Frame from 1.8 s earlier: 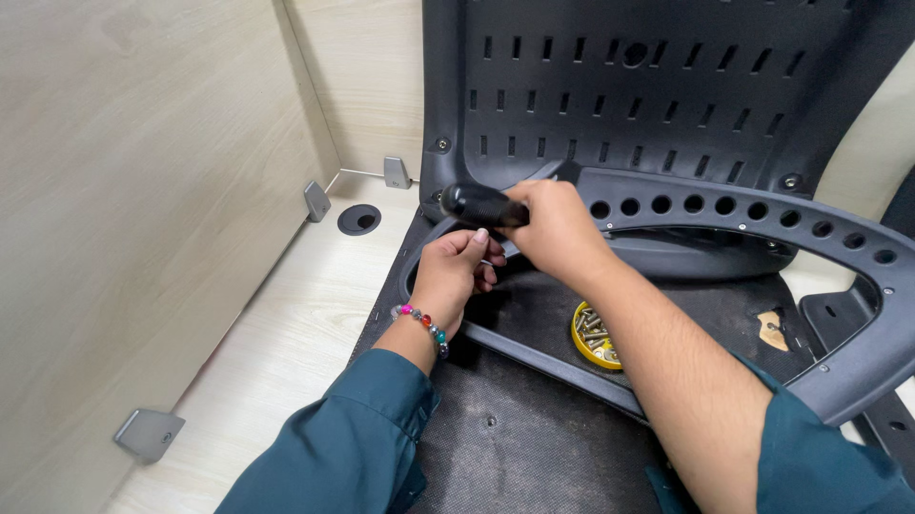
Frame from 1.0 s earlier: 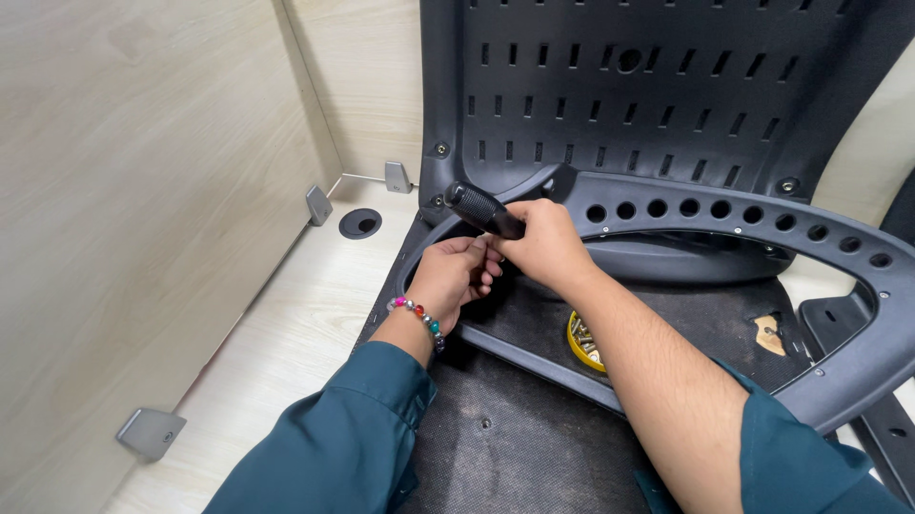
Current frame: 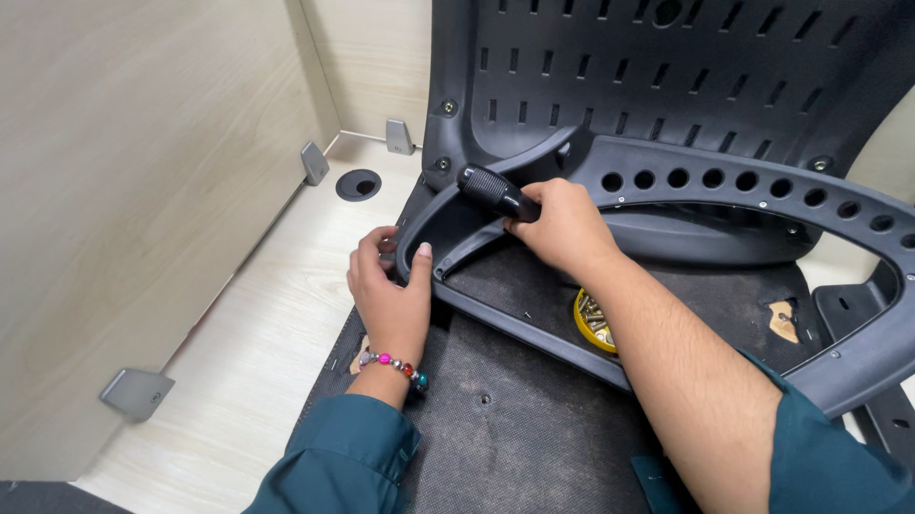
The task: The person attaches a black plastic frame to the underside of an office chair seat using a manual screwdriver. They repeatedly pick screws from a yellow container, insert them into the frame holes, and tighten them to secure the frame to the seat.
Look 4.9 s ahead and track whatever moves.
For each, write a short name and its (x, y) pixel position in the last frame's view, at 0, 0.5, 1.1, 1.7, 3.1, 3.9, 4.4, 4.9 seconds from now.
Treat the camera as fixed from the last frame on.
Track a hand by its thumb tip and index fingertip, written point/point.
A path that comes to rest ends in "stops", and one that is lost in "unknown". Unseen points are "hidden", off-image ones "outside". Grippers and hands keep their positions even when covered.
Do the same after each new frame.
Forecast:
black-handled screwdriver: (512, 203) (515, 189) (510, 276) (521, 192) (526, 202) stops
black plastic armrest frame with holes: (661, 186) (650, 190) (610, 188) (643, 186) stops
left hand: (425, 248)/(396, 232) (411, 251)/(401, 236) (406, 252)/(395, 233) (466, 252)/(449, 220) (465, 234)/(500, 229) (468, 235)/(505, 232) stops
right hand: (508, 227)/(513, 206) (507, 218)/(520, 204) (518, 320)/(525, 302) (511, 224)/(510, 210) (513, 229)/(508, 215) (509, 226)/(509, 213) (507, 233)/(513, 215) (515, 236)/(515, 223)

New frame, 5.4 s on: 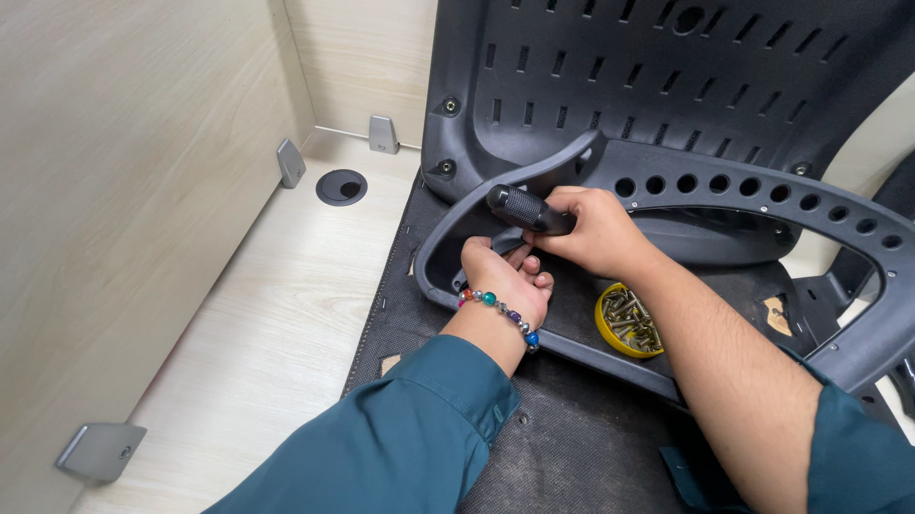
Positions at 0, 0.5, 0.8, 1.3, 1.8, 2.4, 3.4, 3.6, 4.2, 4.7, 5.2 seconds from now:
black-handled screwdriver: (542, 216) (545, 211) (543, 214) (538, 217) (535, 218) (539, 217) (606, 139) (614, 116) (584, 129) (569, 130) (573, 127)
black plastic armrest frame with holes: (671, 190) (670, 190) (671, 189) (669, 190) (669, 189) (671, 190) (696, 187) (670, 188) stops
left hand: (482, 241)/(517, 243) (479, 240)/(517, 240) (482, 242)/(517, 241) (481, 239)/(517, 240) (481, 238)/(515, 240) (480, 240)/(515, 241) (505, 229)/(522, 234) stops
right hand: (534, 243)/(538, 228) (531, 237)/(541, 226) (532, 239)/(538, 226) (525, 237)/(537, 222) (531, 239)/(536, 218) (528, 240)/(542, 224) (596, 156)/(584, 130) (594, 128)/(597, 105) (559, 148)/(571, 117) (539, 150)/(554, 124) (541, 150)/(553, 124)

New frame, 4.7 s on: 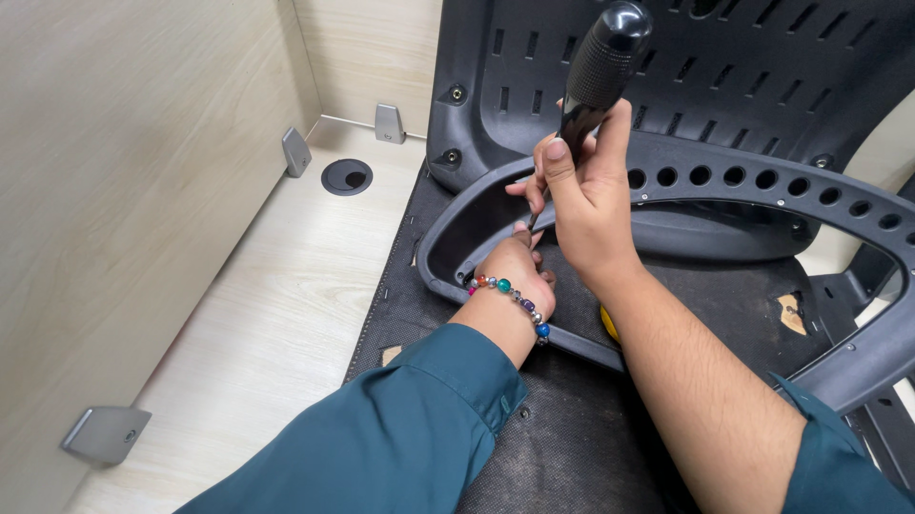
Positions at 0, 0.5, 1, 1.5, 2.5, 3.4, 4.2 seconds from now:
black-handled screwdriver: (580, 117) (584, 114) (557, 124) (515, 126) (544, 122) (620, 132) (504, 122)
right hand: (548, 138)/(564, 111) (550, 138)/(563, 111) (544, 147)/(526, 116) (498, 175)/(517, 152) (506, 164)/(530, 140) (559, 155)/(585, 141) (508, 163)/(493, 148)

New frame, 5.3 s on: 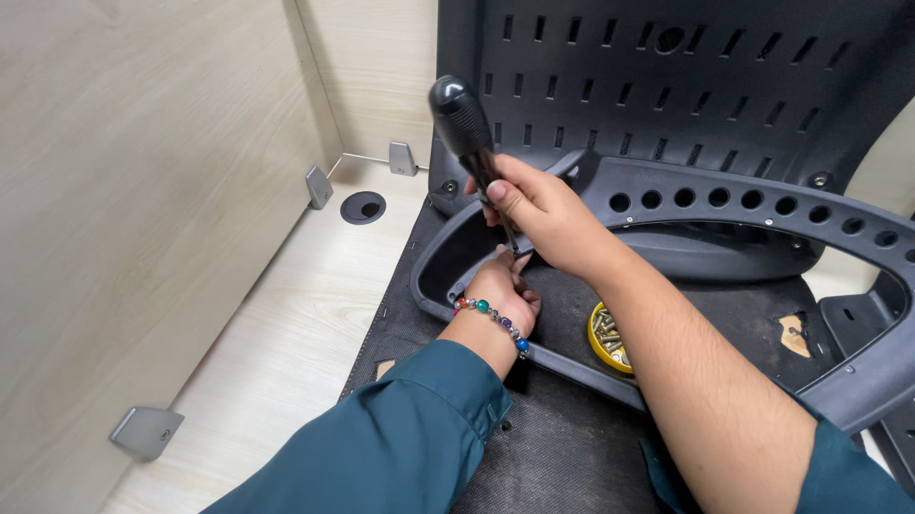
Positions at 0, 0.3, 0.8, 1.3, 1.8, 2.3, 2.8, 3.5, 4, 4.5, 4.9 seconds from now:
black-handled screwdriver: (478, 160) (465, 157) (490, 146) (517, 141) (477, 158) (494, 149) (466, 156) (476, 156) (467, 156) stops
black plastic armrest frame with holes: (668, 204) (670, 206) (668, 207) (669, 206) (672, 204) (696, 203) (666, 204) (664, 202) (669, 204) stops
right hand: (485, 185)/(467, 187) (467, 200)/(489, 187) (469, 184)/(487, 171) (508, 177)/(508, 171) (462, 196)/(482, 171) (500, 185)/(482, 178) (462, 204)/(505, 190) (484, 182)/(467, 191) (458, 200)/(499, 189) (480, 175)/(447, 177) (468, 205)/(492, 189)

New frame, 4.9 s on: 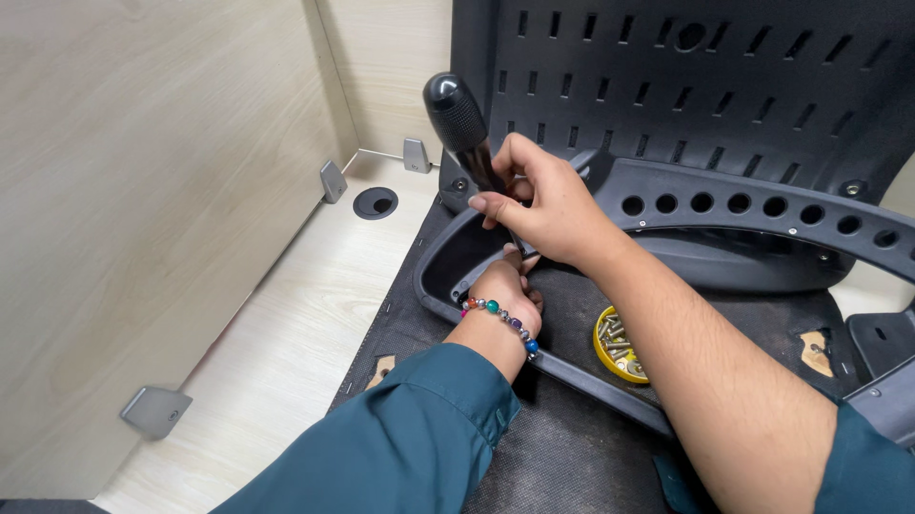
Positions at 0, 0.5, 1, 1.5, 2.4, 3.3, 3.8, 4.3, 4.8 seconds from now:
black-handled screwdriver: (475, 157) (476, 153) (489, 151) (472, 168) (508, 143) (533, 143) (507, 145) (478, 165) (494, 145)
right hand: (476, 201)/(501, 186) (464, 204)/(471, 170) (500, 175)/(483, 181) (487, 204)/(477, 192) (516, 161)/(489, 165) (502, 185)/(527, 158) (511, 183)/(490, 171) (481, 213)/(474, 198) (466, 188)/(495, 171)

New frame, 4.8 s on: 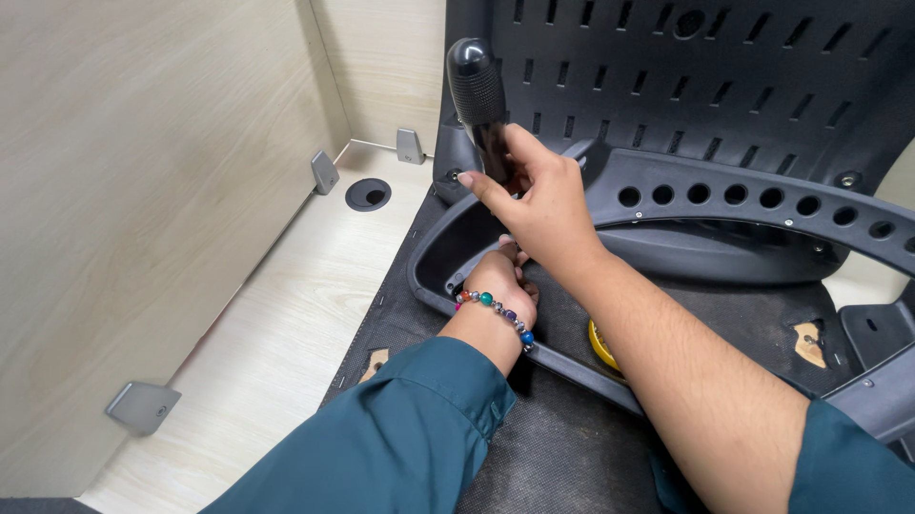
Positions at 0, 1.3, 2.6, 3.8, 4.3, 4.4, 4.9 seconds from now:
black-handled screwdriver: (489, 136) (537, 123) (490, 148) (488, 186) (482, 160) (485, 157) (473, 189)
black plastic armrest frame with holes: (681, 200) (675, 201) (678, 200) (704, 203) (676, 199) stops
left hand: (505, 237)/(518, 247) (491, 225)/(521, 249) (502, 235)/(521, 246) (495, 230)/(525, 247) (498, 234)/(526, 245) (499, 231)/(527, 244) (512, 230)/(524, 240)
right hand: (460, 180)/(490, 162) (518, 157)/(527, 138) (481, 196)/(480, 154) (469, 240)/(475, 237) (442, 204)/(481, 216) (438, 186)/(486, 212) (457, 180)/(473, 205)

